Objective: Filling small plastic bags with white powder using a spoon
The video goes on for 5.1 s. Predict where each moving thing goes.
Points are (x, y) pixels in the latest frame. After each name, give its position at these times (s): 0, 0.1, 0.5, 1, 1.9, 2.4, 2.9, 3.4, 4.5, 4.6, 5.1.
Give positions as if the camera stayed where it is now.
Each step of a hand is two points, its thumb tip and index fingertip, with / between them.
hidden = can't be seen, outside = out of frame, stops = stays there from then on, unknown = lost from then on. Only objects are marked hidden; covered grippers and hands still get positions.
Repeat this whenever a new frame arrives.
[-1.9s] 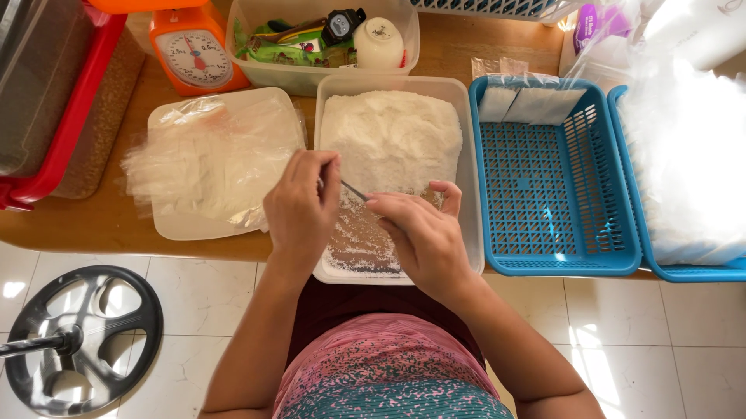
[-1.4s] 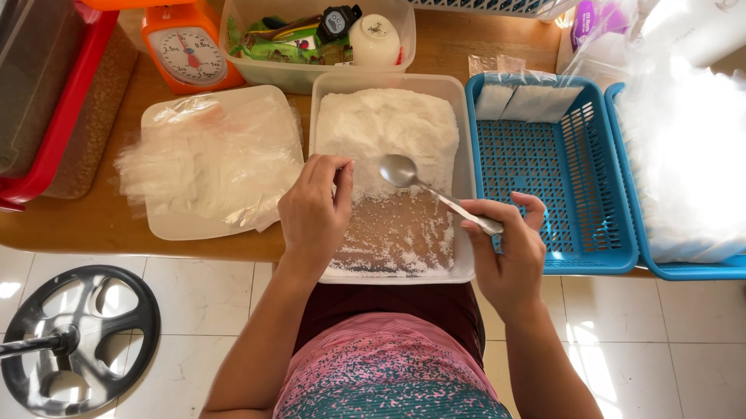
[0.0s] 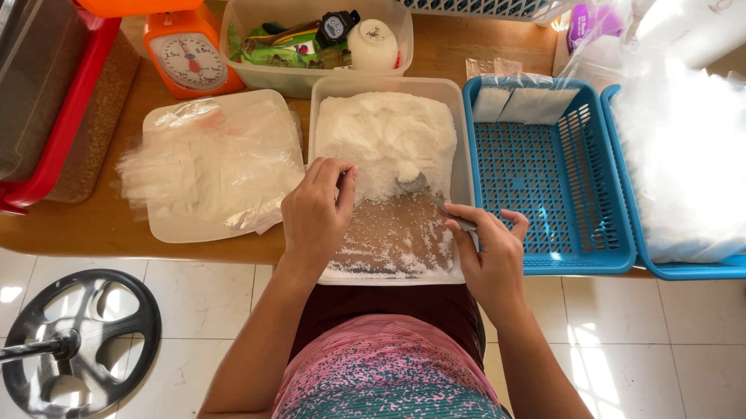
metal spoon: (441, 207) (441, 200) (438, 206) (404, 208) (438, 225) (415, 212) (423, 207) (441, 206) (420, 200) (435, 202) (425, 246)
right hand: (451, 221)/(446, 212) (456, 222)/(454, 210) (473, 233)/(466, 220) (433, 233)/(425, 218) (454, 241)/(450, 231) (422, 232)/(419, 224) (438, 228)/(432, 218) (481, 230)/(467, 220) (447, 227)/(443, 212) (461, 229)/(457, 215) (430, 258)/(425, 252)

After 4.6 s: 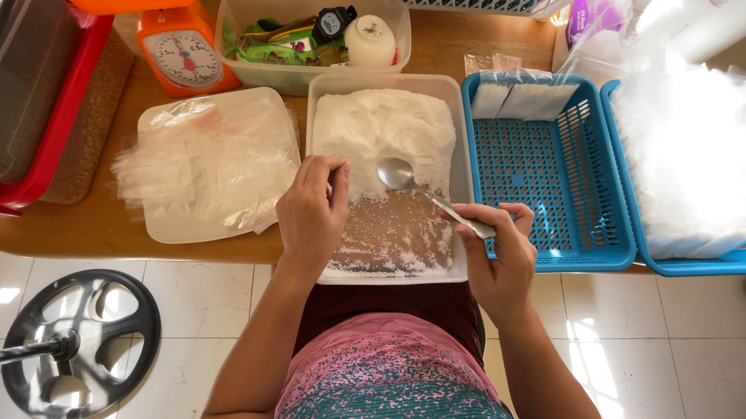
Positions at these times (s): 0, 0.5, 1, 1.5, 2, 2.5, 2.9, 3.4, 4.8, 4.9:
metal spoon: (435, 199) (425, 244) (392, 203) (415, 203) (427, 205) (367, 196) (399, 195) (445, 216) (442, 209) (437, 208)
right hand: (461, 226)/(457, 212) (430, 256)/(425, 250) (396, 217)/(393, 207) (428, 222)/(422, 212) (466, 232)/(455, 219) (394, 219)/(383, 202) (428, 222)/(422, 207) (469, 231)/(465, 222) (483, 231)/(469, 218) (480, 231)/(468, 218)

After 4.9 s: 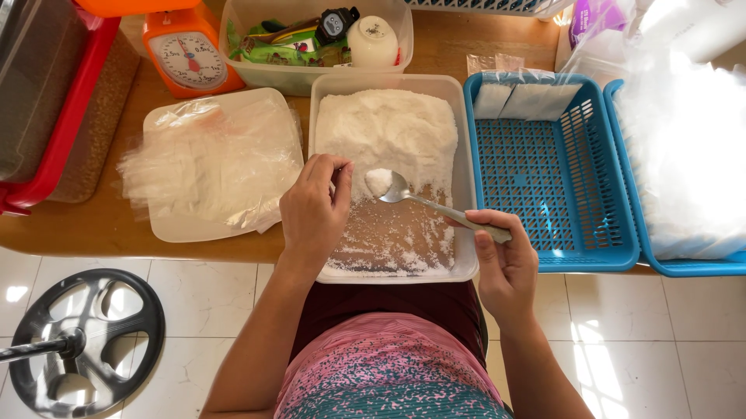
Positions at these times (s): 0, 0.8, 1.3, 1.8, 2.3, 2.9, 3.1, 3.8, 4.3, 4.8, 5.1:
metal spoon: (438, 207) (347, 195) (458, 211) (446, 213) (440, 199) (443, 202) (420, 210) (344, 193) (445, 190) (419, 219) (398, 197)
small clear plastic bag: (336, 186) (308, 181) (333, 189) (336, 187) (337, 188) (336, 189) (337, 189) (296, 178) (324, 175) (326, 192) (333, 196)
left hand: (349, 166)/(347, 174) (318, 159)/(319, 169) (347, 167)/(345, 174) (348, 167)/(347, 176) (350, 167)/(348, 175) (349, 167)/(347, 176) (349, 167)/(348, 176) (307, 156)/(311, 157) (332, 162)/(323, 153) (340, 170)/(334, 178) (348, 173)/(345, 182)
right hand: (481, 230)/(470, 217) (374, 231)/(363, 218) (481, 226)/(477, 219) (452, 228)/(453, 221) (447, 216)/(447, 208) (479, 227)/(469, 216) (465, 234)/(455, 222) (379, 223)/(362, 217) (475, 214)/(470, 201) (428, 237)/(424, 226) (405, 212)/(405, 203)

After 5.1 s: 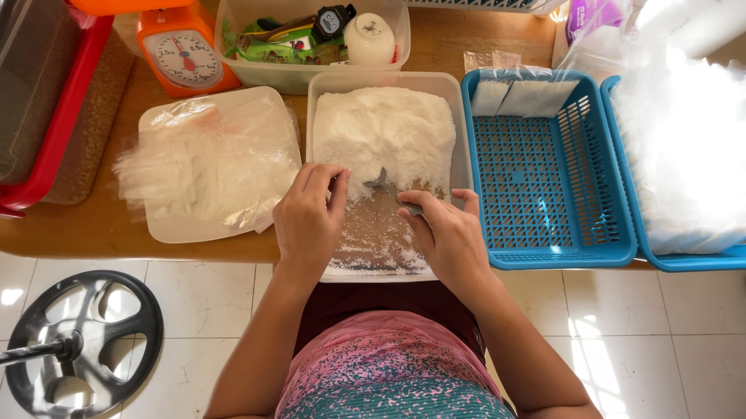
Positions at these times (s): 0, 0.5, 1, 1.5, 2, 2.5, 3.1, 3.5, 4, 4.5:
metal spoon: (396, 196) (419, 201) (424, 214) (376, 206) (430, 139) (460, 127) (469, 137) stops
small clear plastic bag: (331, 194) (332, 193) (333, 195) (329, 195) (295, 157) (265, 115) (375, 168) (416, 173) (376, 167) (368, 176)
left hand: (346, 171)/(343, 180) (345, 172)/(342, 179) (343, 171)/(342, 175) (345, 174)/(346, 179) (279, 136)/(276, 109) (225, 64)/(215, 33) (350, 138)/(346, 101) (409, 258)/(384, 141) (402, 207)/(408, 192) (375, 112)/(398, 114)
right hand: (403, 210)/(403, 202) (440, 222)/(436, 208) (463, 237)/(452, 224) (402, 224)/(392, 210) (483, 166)/(463, 155) (483, 132)/(463, 130) (352, 241)/(376, 182) (380, 249)/(366, 235) (374, 244)/(383, 249) (366, 252)/(372, 256)

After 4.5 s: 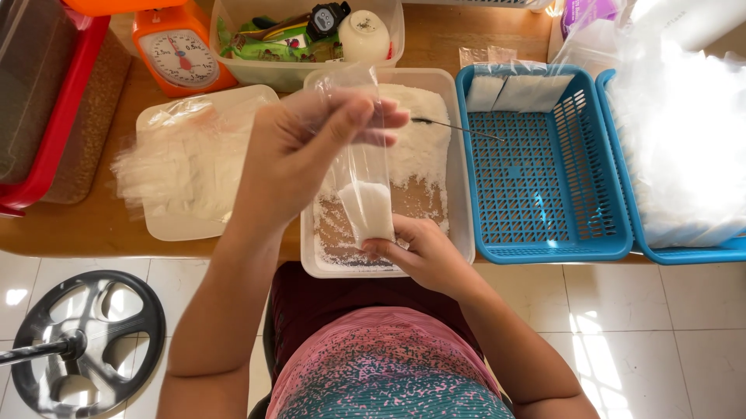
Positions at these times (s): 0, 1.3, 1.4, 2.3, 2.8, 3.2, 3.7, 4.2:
small clear plastic bag: (362, 169) (371, 145) (364, 134) (347, 105) (349, 100) stops
left hand: (365, 103)/(389, 105) (363, 176)/(369, 184) (348, 166)/(352, 178) (319, 117)/(292, 111) (319, 110)/(291, 110) (314, 106)/(288, 111) (321, 107)/(286, 111) (308, 104)/(285, 102)
right hand: (363, 246)/(369, 250) (442, 64)/(434, 55) (458, 41)/(453, 33) (392, 106)/(397, 108) (390, 104)/(395, 105) (390, 106)/(396, 110) (388, 103)/(399, 106) (392, 102)/(400, 106)

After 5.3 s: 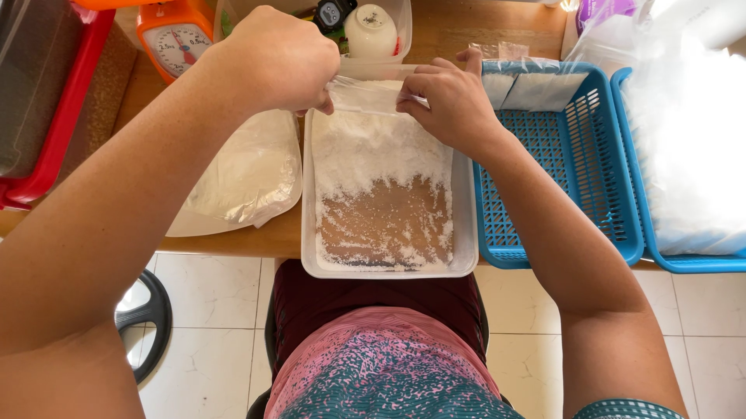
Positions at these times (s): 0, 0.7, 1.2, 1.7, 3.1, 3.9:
small clear plastic bag: (356, 97) (355, 96) (356, 94) (360, 92) (370, 110) (369, 111)
left hand: (319, 110)/(292, 100) (315, 108)/(298, 92) (319, 108)/(299, 93) (316, 111)/(301, 89) (399, 181)/(410, 132) (387, 160)/(401, 145)
right hand: (402, 99)/(408, 106) (399, 100)/(409, 106) (399, 101)/(406, 106) (397, 103)/(403, 109) (375, 185)/(387, 206) (368, 189)/(380, 212)

